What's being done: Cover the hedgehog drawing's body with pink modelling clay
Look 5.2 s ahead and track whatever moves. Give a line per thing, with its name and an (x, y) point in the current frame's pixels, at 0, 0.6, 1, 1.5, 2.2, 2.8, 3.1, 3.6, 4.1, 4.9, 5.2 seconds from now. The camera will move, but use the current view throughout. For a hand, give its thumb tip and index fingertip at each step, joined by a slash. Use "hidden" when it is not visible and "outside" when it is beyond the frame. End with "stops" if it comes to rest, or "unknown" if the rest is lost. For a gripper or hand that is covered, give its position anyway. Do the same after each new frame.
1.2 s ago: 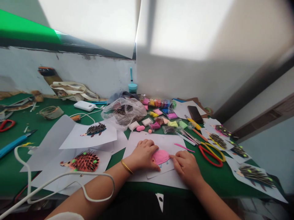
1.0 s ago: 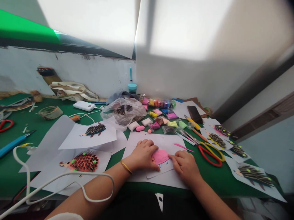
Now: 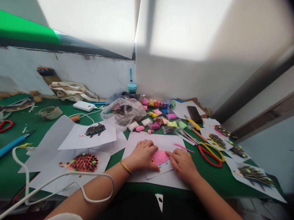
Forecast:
right hand: (171, 156)/(166, 152) (171, 156)/(165, 151) (173, 156)/(167, 154) (174, 159)/(168, 156) (170, 163)/(163, 157) (170, 162)/(163, 155) (171, 159)/(165, 154) (167, 163)/(161, 158) (165, 162)/(159, 155) (170, 157)/(164, 152) (172, 155)/(166, 151)

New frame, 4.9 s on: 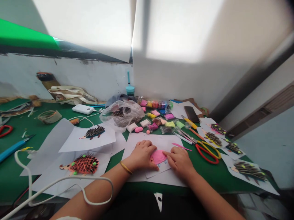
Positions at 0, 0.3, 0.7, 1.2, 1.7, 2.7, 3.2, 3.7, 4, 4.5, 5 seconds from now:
left hand: (159, 171)/(157, 150) (159, 170)/(158, 150) (160, 171)/(157, 150) (157, 171)/(159, 150) (154, 147)/(155, 144) (152, 148)/(153, 150) (154, 149)/(154, 152) (156, 152)/(152, 155) (155, 151)/(153, 154) (155, 150)/(153, 154) (158, 154)/(152, 155)
right hand: (168, 156)/(162, 152) (170, 154)/(164, 150) (172, 152)/(166, 147) (169, 148)/(166, 147) (169, 145)/(168, 147) (168, 146)/(165, 148) (167, 147)/(164, 149) stops

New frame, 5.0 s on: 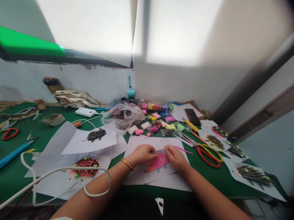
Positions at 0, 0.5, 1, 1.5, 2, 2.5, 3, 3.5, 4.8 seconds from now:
left hand: (158, 157)/(152, 158) (157, 157)/(154, 157) (158, 157)/(153, 157) (159, 155)/(152, 157) (158, 152)/(157, 154) (158, 153)/(157, 155) stops

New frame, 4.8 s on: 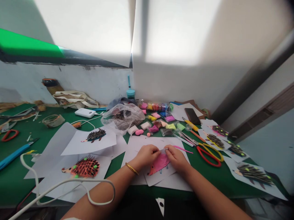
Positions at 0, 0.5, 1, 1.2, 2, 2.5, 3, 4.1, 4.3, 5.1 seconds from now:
left hand: (160, 152)/(160, 155) (160, 153)/(160, 155) (161, 152)/(159, 156) (161, 152)/(159, 155) (160, 152)/(158, 156) (160, 150)/(159, 155) (159, 149)/(159, 150) (165, 176)/(168, 164) stops
right hand: (166, 150)/(164, 152) (166, 150)/(166, 154) (166, 150)/(165, 154) (166, 150)/(165, 154) (164, 153)/(168, 158) (163, 153)/(168, 158) (168, 149)/(165, 146) (175, 159)/(165, 154) (175, 160)/(166, 155) (175, 164)/(164, 158)

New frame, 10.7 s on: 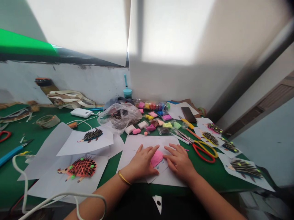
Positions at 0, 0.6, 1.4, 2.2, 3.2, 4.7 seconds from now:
small paper card with pink clay hedgehog: (157, 159) (157, 159) (157, 159) (157, 159) (155, 147) (153, 152)
left hand: (158, 174)/(160, 147) (158, 174)/(160, 146) (158, 175)/(160, 146) (159, 174)/(160, 146) (145, 137)/(148, 135) (149, 144)/(152, 146)
right hand: (169, 159)/(163, 157) (167, 161)/(161, 157) (166, 161)/(161, 159) (170, 157)/(163, 151) (167, 140)/(166, 141) (155, 157)/(152, 149)

